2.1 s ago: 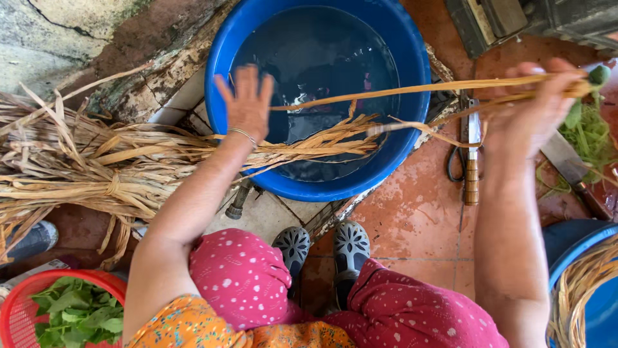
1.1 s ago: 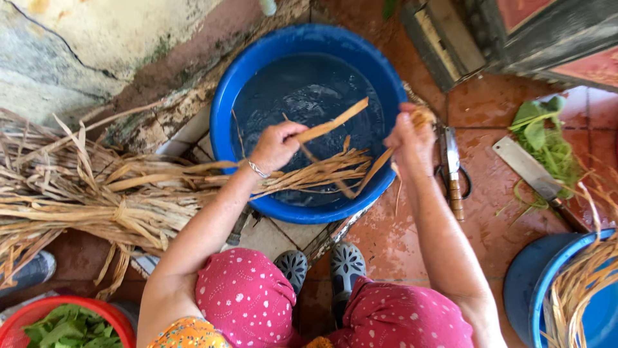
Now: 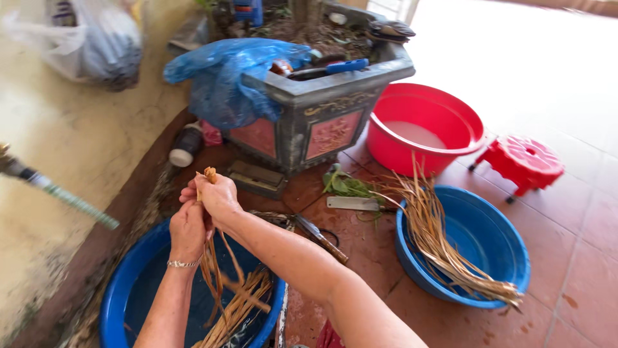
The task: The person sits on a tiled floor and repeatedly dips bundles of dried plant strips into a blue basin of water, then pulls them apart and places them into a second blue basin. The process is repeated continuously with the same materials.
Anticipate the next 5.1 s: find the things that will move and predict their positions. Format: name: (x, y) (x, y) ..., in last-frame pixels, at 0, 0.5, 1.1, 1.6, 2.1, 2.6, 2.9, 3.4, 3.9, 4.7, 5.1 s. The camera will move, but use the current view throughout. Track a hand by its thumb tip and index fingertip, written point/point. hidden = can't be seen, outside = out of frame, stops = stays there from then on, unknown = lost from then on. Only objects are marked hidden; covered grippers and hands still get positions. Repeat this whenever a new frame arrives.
bunch of dried plant strips: (212, 242) (248, 226) (284, 208) (314, 215) (333, 197) (250, 214) (258, 220) (248, 221) (260, 247) (226, 243) (228, 245)
dried plant strip: hidden hidden hidden hidden hidden hidden hidden (226, 329) (190, 306) (200, 237) hidden
left hand: (199, 199)/(211, 209) (249, 205)/(256, 217) (265, 241)/(267, 255) (253, 273)/(250, 282) (218, 301)/(220, 301) (247, 328)/(240, 320) (243, 339)/(246, 340) (218, 337)/(216, 332) (187, 310)/(187, 310) (208, 230)/(209, 228) (213, 225)/(224, 232)
right hand: (196, 173)/(191, 183) (257, 153)/(253, 159) (310, 158)/(305, 161) (354, 160)/(349, 159) (367, 140)/(359, 146) (250, 178)/(250, 180) (248, 192)/(248, 188) (238, 188)/(235, 187) (227, 227)/(233, 233) (205, 218)/(199, 218) (206, 212)/(203, 219)

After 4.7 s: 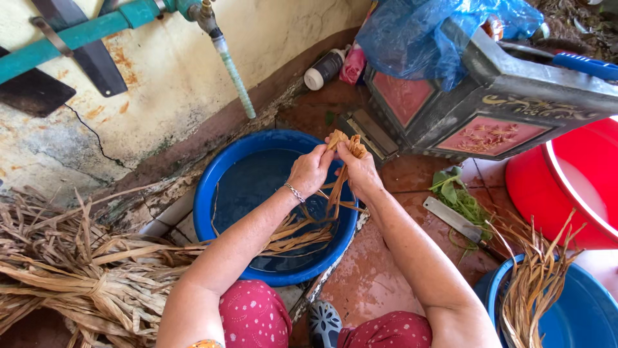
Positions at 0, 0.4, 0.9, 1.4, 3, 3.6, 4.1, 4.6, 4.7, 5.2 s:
bunch of dried plant strips: (343, 176) (339, 178) (364, 163) (390, 186) (398, 177) (339, 194) (339, 203) (330, 202) (323, 203) (337, 182)
dried plant strip: hidden hidden hidden hidden hidden (280, 241) (301, 186) (311, 205) hidden hidden
left hand: (332, 154)/(331, 153) (335, 153)/(338, 165) (344, 178)/(343, 189) (337, 218)/(332, 228) (256, 224)/(256, 216) (276, 249)/(280, 248) (293, 206)/(294, 192) (324, 170)/(330, 182) (327, 172)/(331, 184) (331, 171)/(335, 183)
right hand: (341, 144)/(333, 140) (340, 139)/(333, 143) (379, 132)/(373, 135) (435, 162)/(430, 161) (454, 148)/(449, 148) (350, 174)/(346, 174) (332, 171)/(335, 166) (328, 165)/(321, 161) (329, 162)/(320, 162) (344, 138)/(340, 145)

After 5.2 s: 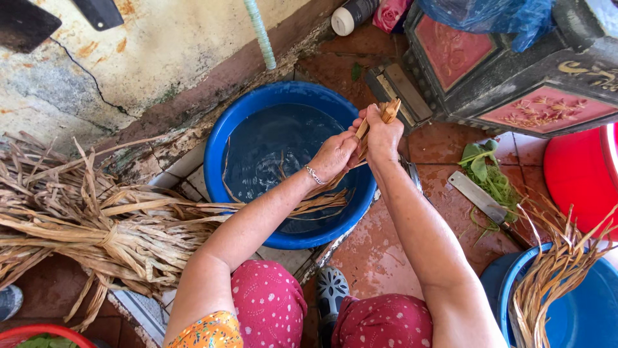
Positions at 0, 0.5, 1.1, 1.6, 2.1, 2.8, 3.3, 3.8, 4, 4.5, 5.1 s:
bunch of dried plant strips: (359, 153) (392, 150) (426, 172) (445, 183) (416, 152) (355, 173) (343, 176) (351, 182) (356, 169) (394, 147) (351, 158)
dried plant strip: hidden hidden hidden hidden hidden (291, 201) (291, 205) (302, 154) (329, 155) (341, 167) hidden
left hand: (355, 141)/(358, 154) (357, 171)/(357, 184) (337, 207)/(329, 220) (323, 217)/(316, 231) (280, 192)/(271, 197) (284, 207)/(284, 204) (281, 221)/(285, 219) (290, 172)/(295, 161) (312, 171)/(318, 163) (349, 145)/(358, 140) (358, 105)/(362, 118)
right hand: (374, 103)/(368, 111) (428, 103)/(419, 110) (482, 141)/(473, 142) (526, 151)/(510, 147) (478, 122)/(466, 122) (350, 148)/(348, 154) (339, 161)/(337, 162) (345, 152)/(342, 153) (363, 133)/(357, 132) (407, 101)/(403, 97) (360, 103)/(355, 103)

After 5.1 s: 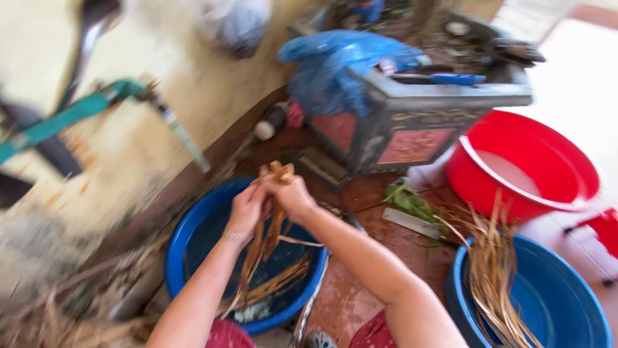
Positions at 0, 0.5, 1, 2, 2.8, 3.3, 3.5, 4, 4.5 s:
bunch of dried plant strips: (272, 222) (292, 211) (316, 202) (357, 211) (381, 221) (348, 202) (311, 196) (312, 283) (290, 269)
dried plant strip: hidden hidden hidden hidden hidden hidden (253, 306) (247, 323) (249, 271)
left hand: (266, 184)/(274, 192) (284, 182)/(285, 173) (315, 190)/(318, 200) (328, 239)/(325, 251) (291, 273)/(290, 280) (255, 271)/(250, 273) (244, 296)/(241, 288) (253, 334)/(253, 338) (247, 278)/(249, 270)
right hand: (263, 182)/(261, 183) (289, 160)/(284, 165) (331, 157)/(324, 166) (400, 183)/(393, 186) (431, 194)/(422, 195) (362, 161)/(357, 166) (318, 162)/(314, 163) (277, 312)/(275, 305) (290, 241)/(288, 248)

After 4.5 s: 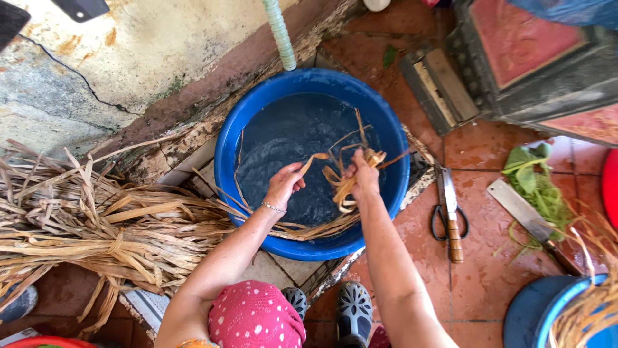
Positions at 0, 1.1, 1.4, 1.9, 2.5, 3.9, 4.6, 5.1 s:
bunch of dried plant strips: (346, 184) (380, 181) (394, 164) (429, 159) (453, 154) (381, 163) (367, 176) (358, 183)
dried plant strip: hidden hidden hidden hidden hidden (315, 210) (336, 176) hidden
left hand: (299, 175)/(303, 167) (376, 150)/(377, 157) (377, 176)/(376, 189) (357, 206)/(347, 218) (292, 190)/(293, 175) (302, 213)/(301, 218) (320, 182)/(329, 181) (371, 145)/(364, 149)
right hand: (357, 153)/(352, 160) (391, 131)/(383, 133) (434, 127)/(419, 135) (502, 142)/(499, 145) (547, 144)/(533, 138) (408, 140)/(412, 139) (367, 148)/(369, 141) (382, 136)/(371, 135)

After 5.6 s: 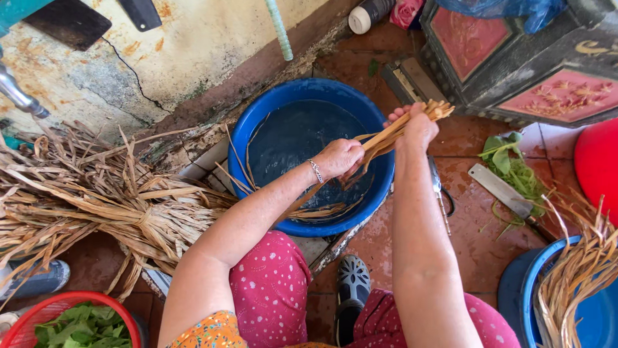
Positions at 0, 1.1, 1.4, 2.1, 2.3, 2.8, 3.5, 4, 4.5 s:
bunch of dried plant strips: (384, 140) (433, 186) (428, 187) (336, 189) (337, 199) (350, 194) (334, 172) (365, 164) (420, 166)
dried plant strip: hidden hidden hidden hidden hidden (293, 182) (307, 189) hidden hidden
left hand: (360, 153)/(357, 165) (323, 203)/(314, 215) (302, 203)/(296, 213) (298, 227)/(299, 220) (292, 240)/(294, 241) (289, 186)/(292, 189) (319, 172)/(323, 178) (332, 180)/(332, 191) (314, 199)/(311, 208)
right hand: (418, 103)/(406, 108) (492, 180)/(490, 179) (492, 181)/(487, 179) (313, 203)/(311, 201) (315, 216)/(315, 216) (325, 209)/(327, 207) (326, 162)/(323, 160) (389, 140)/(384, 142) (471, 147)/(468, 146)

